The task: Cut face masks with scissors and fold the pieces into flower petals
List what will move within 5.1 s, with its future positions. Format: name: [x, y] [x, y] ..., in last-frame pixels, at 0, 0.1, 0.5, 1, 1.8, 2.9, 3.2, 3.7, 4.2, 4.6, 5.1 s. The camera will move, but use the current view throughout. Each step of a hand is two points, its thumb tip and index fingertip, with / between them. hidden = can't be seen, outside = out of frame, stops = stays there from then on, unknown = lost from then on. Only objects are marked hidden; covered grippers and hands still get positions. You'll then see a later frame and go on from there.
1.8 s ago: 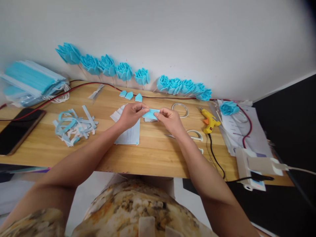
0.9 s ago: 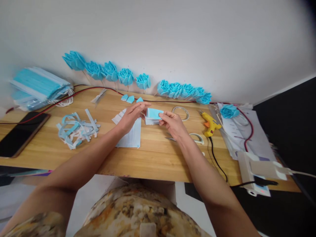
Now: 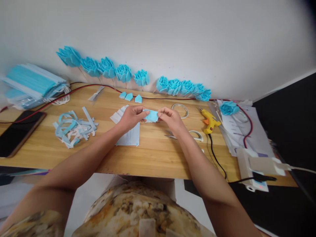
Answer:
blue and white mask piece: [151, 116] [151, 115] [151, 114] [152, 113] [152, 112] [154, 121] [157, 117] [154, 119] [155, 118] [153, 124] [154, 121]
left hand: [153, 112]/[147, 116] [153, 113]/[147, 117] [151, 110]/[148, 112] [148, 110]/[151, 107] [151, 111]/[149, 114] [154, 117]/[151, 120] [154, 118]/[151, 119] [155, 115]/[153, 118] [153, 113]/[150, 117] [152, 112]/[150, 114] unknown
right hand: [156, 113]/[157, 115] [154, 114]/[154, 116] [154, 117]/[158, 121] [157, 115]/[158, 118] [154, 112]/[158, 117] [153, 114]/[154, 113] [160, 108]/[160, 113] [154, 112]/[155, 114] [161, 108]/[160, 111] [157, 113]/[157, 115] [157, 111]/[156, 113]

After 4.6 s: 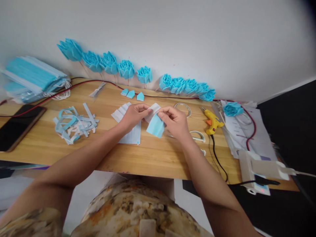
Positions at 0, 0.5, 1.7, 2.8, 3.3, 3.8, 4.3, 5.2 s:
blue and white mask piece: [156, 122] [156, 120] [155, 113] [154, 112] [155, 118] [153, 113] [154, 115] [155, 110]
right hand: [160, 111]/[160, 114] [160, 110]/[159, 112] [154, 115]/[155, 108] [160, 111]/[160, 110] [156, 114]/[155, 117] [158, 113]/[158, 115] [159, 110]/[157, 111] [166, 104]/[157, 110]

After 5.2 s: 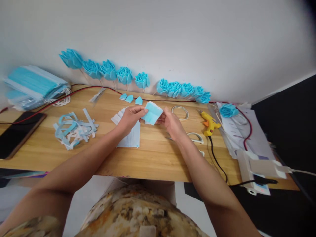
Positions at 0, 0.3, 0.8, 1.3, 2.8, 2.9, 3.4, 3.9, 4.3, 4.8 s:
blue and white mask piece: [153, 113] [153, 114] [152, 116] [157, 120] [153, 114] [153, 114] [153, 119] [152, 121] [151, 118] [154, 116]
left hand: [151, 111]/[149, 114] [153, 113]/[150, 116] [153, 113]/[150, 117] [154, 117]/[153, 120] [149, 112]/[149, 111] [149, 112]/[148, 111] [148, 114]/[148, 117] [155, 115]/[150, 116] [153, 113]/[148, 115] [150, 111]/[152, 109]
right hand: [163, 107]/[155, 114] [155, 113]/[156, 117] [152, 117]/[153, 112] [160, 111]/[159, 114] [158, 113]/[158, 110] [158, 113]/[158, 111] [161, 110]/[155, 111] [154, 117]/[153, 118] [156, 114]/[156, 117] [159, 112]/[160, 118]

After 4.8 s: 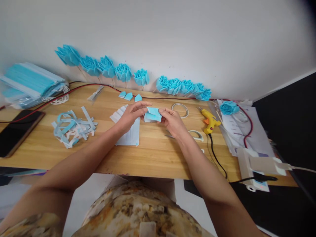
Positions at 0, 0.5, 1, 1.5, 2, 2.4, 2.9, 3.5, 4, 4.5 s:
blue and white mask piece: [153, 114] [150, 113] [152, 113] [152, 113] [153, 112] [153, 115] [151, 116] [143, 103] [147, 109] [151, 115]
left hand: [149, 109]/[151, 107] [148, 106]/[144, 113] [153, 110]/[145, 118] [152, 109]/[143, 119] [153, 113]/[149, 115] [147, 111]/[149, 114] [153, 111]/[151, 111] [140, 100]/[138, 105] [146, 105]/[142, 110] [153, 111]/[147, 115]
right hand: [158, 110]/[160, 116] [160, 107]/[153, 110] [155, 110]/[159, 117] [158, 107]/[158, 116] [155, 112]/[156, 111] [163, 106]/[157, 105] [155, 113]/[154, 115] [165, 108]/[163, 106] [157, 113]/[159, 111] [156, 113]/[156, 115]

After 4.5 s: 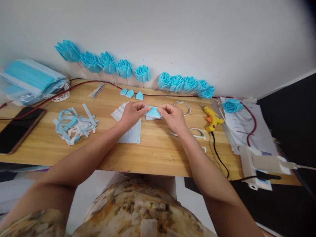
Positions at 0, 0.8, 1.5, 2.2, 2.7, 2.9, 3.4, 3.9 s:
blue and white mask piece: [153, 113] [156, 124] stops
blue and white mask piece: [152, 117] [152, 117] [160, 99] [158, 109] [158, 112] [157, 112] [158, 110] [160, 111]
left hand: [154, 109]/[148, 112] [156, 128]/[156, 133] [159, 114]/[154, 117] [157, 112]/[153, 111] [149, 111]/[152, 114] [148, 112]/[152, 115] [147, 107]/[153, 109] [156, 111]/[153, 116]
right hand: [158, 110]/[157, 113] [164, 109]/[162, 111] [163, 104]/[168, 106] [158, 111]/[159, 113] [162, 111]/[161, 110] [163, 110]/[161, 110] [159, 109]/[161, 112] [164, 106]/[164, 108]

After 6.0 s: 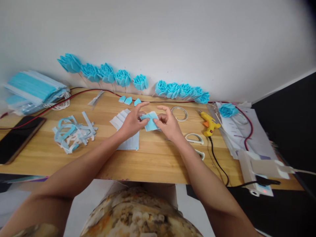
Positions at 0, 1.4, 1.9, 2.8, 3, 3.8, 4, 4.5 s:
blue and white mask piece: [150, 119] [153, 114] [152, 116] [153, 124] [152, 122] [158, 114] [158, 114] [160, 111]
left hand: [149, 119]/[149, 104] [149, 116]/[152, 110] [148, 115]/[149, 111] [152, 118]/[149, 119] [150, 116]/[148, 117] [142, 112]/[144, 108] stops
right hand: [153, 120]/[156, 109] [156, 117]/[155, 113] [156, 117]/[155, 115] [154, 120]/[154, 121] [155, 119]/[155, 120] [162, 113]/[161, 113] [163, 112]/[161, 113] [172, 107]/[166, 105]

